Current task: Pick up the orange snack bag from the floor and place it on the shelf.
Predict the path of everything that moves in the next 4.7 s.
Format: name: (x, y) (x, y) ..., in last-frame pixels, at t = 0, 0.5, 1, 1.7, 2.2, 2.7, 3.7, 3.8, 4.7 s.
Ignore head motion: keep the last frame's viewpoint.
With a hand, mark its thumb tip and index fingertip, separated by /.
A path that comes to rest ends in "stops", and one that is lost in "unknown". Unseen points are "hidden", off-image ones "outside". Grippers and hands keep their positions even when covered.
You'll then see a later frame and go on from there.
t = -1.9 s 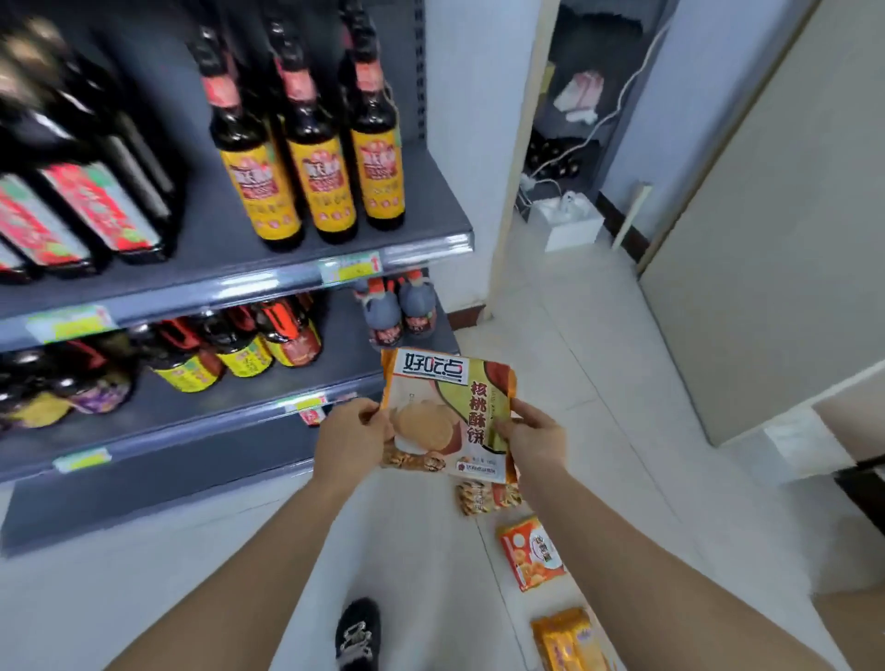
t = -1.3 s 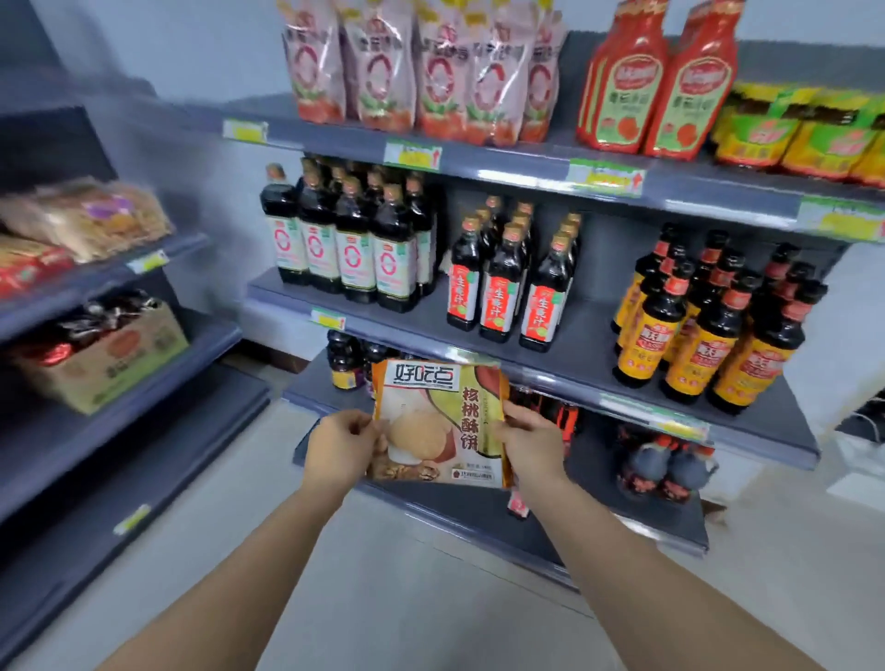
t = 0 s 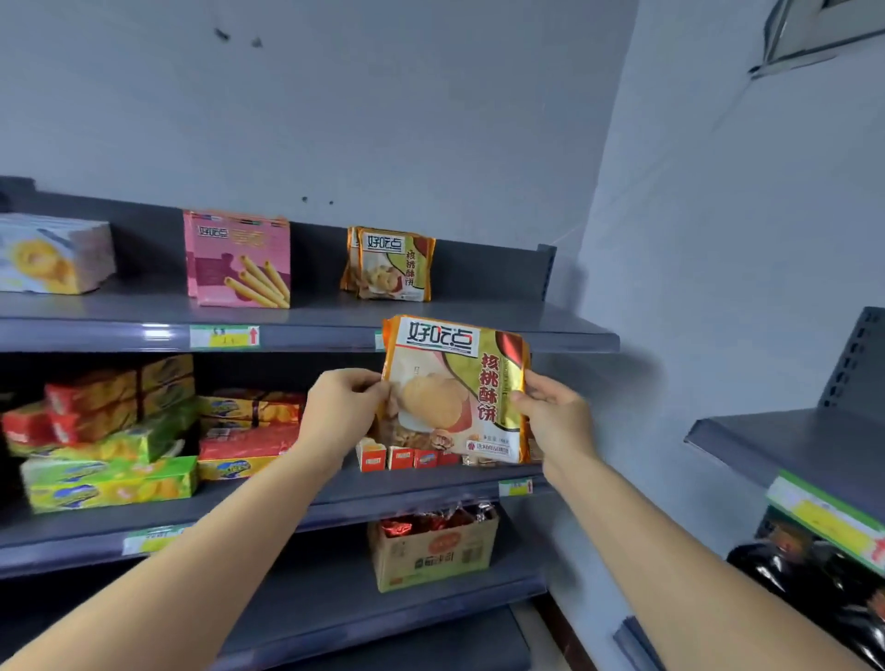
orange walnut cookie bag: (454, 390) (400, 270) (391, 266) (389, 262) (372, 284) stops
left hand: (383, 377)/(397, 382) (357, 275)/(366, 273) (368, 286)/(357, 279) (379, 288)/(358, 270) (433, 293)/(438, 272) (562, 430)/(575, 417) unknown
right hand: (514, 395)/(519, 373) (452, 288)/(458, 272) (424, 282)/(424, 267) (415, 281)/(423, 264) (472, 306)/(483, 293) (651, 483)/(669, 469) unknown

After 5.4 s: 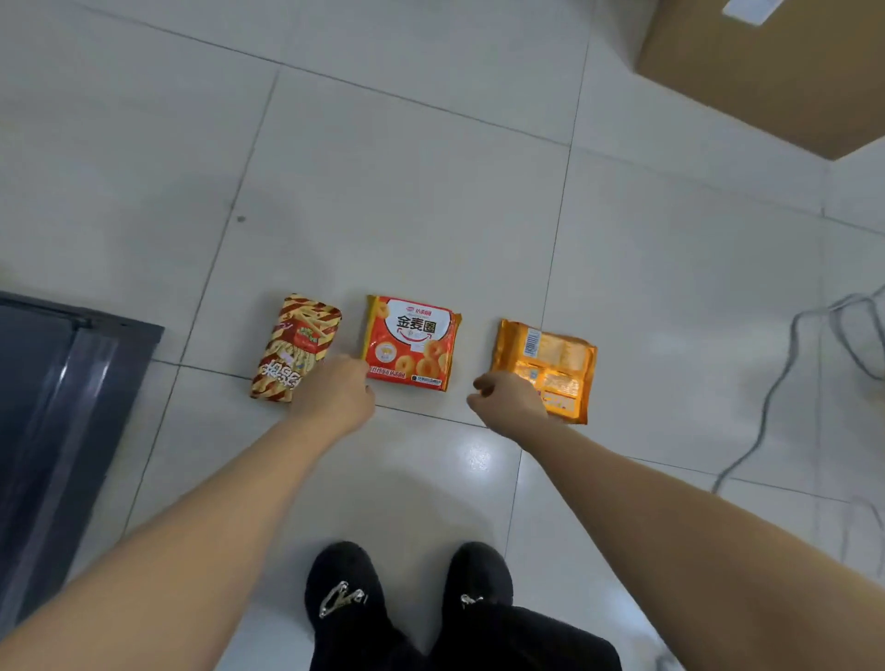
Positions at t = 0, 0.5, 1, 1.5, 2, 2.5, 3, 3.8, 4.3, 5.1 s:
red-orange ring biscuit bag: (411, 342) (413, 345) (320, 350) hidden hidden hidden hidden hidden hidden hidden
left hand: (365, 379)/(363, 375) (380, 366)/(391, 354) (232, 383)/(252, 381) unknown
right hand: (470, 395)/(473, 382) (444, 365)/(441, 360) (393, 321)/(396, 325) unknown

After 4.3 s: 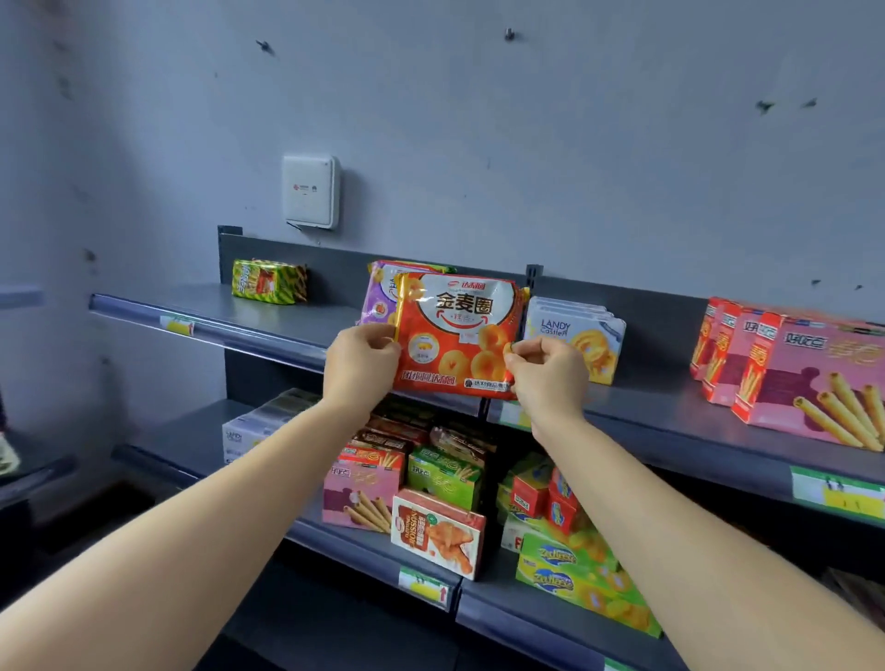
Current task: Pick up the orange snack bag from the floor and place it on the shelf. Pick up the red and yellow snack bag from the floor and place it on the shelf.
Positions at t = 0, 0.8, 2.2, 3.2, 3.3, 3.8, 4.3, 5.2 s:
red-orange ring biscuit bag: (458, 333) (405, 313) hidden hidden hidden hidden hidden hidden
left hand: (395, 336)/(395, 325) (365, 314)/(362, 305) (858, 581)/(884, 558) unknown
right hand: (506, 349)/(509, 355) (436, 323)/(430, 322) outside unknown

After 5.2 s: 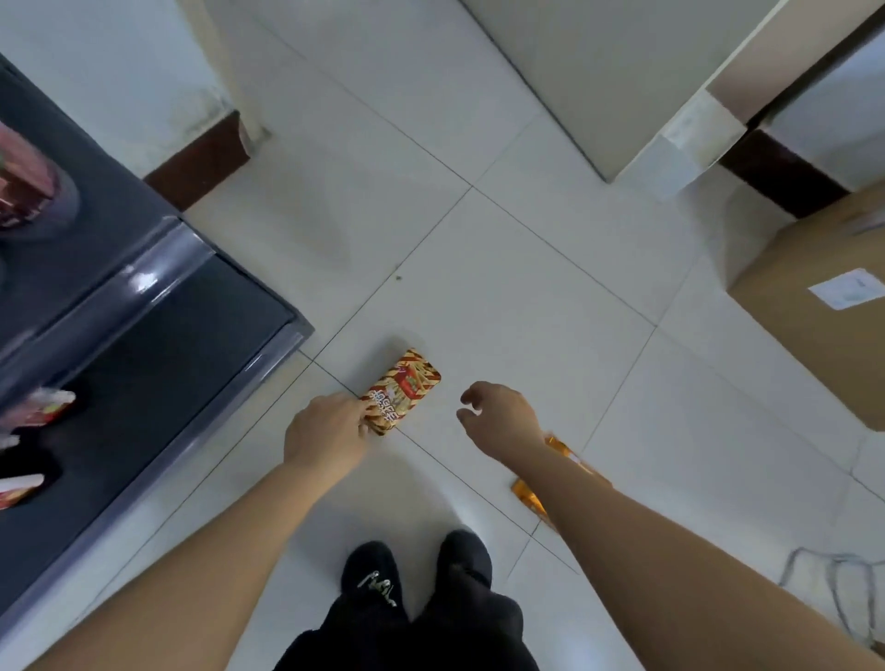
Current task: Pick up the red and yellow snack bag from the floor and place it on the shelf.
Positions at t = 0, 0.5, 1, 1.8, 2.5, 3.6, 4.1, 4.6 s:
red and yellow striped snack bag: (400, 390) (398, 393) (395, 410) outside hidden hidden hidden hidden
left hand: (363, 414)/(362, 409) (386, 415)/(365, 403) (358, 429)/(347, 413) outside unknown
right hand: (463, 406)/(462, 397) (412, 384)/(425, 364) (425, 374)/(429, 375) outside unknown

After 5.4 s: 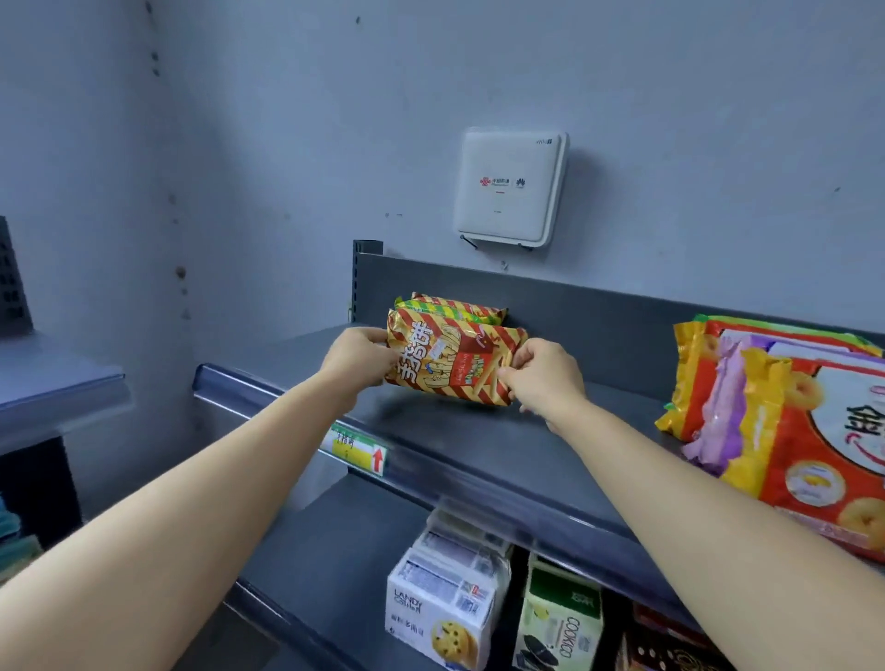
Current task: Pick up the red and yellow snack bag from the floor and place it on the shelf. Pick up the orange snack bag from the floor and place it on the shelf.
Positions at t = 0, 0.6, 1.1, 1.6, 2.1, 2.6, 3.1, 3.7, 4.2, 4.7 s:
red and yellow striped snack bag: (454, 357) (426, 345) (413, 342) hidden hidden hidden hidden hidden hidden hidden
left hand: (400, 346)/(404, 341) (403, 347)/(396, 337) (521, 321)/(523, 288) outside unknown
right hand: (503, 366)/(509, 368) (471, 360)/(478, 361) (597, 381)/(600, 380) unknown

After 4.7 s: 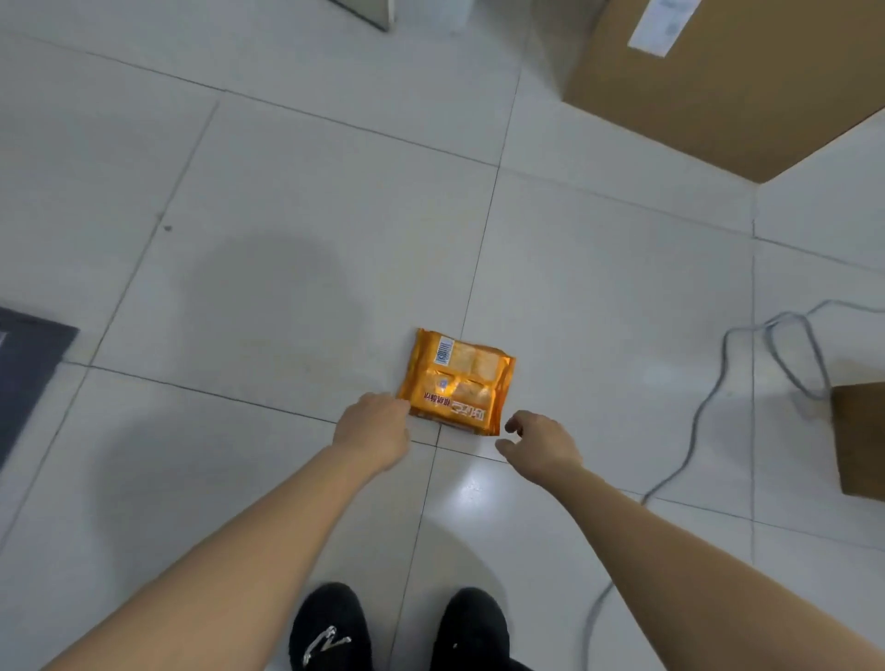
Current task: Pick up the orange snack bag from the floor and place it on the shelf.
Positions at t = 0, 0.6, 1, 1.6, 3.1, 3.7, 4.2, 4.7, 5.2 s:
orange walnut cookie bag: (458, 382) (434, 395) (298, 462) hidden hidden hidden hidden hidden hidden
left hand: (404, 421)/(402, 409) (382, 423)/(402, 389) (132, 414)/(161, 423) unknown
right hand: (499, 437)/(505, 425) (462, 430)/(466, 383) (347, 344)/(388, 312) unknown

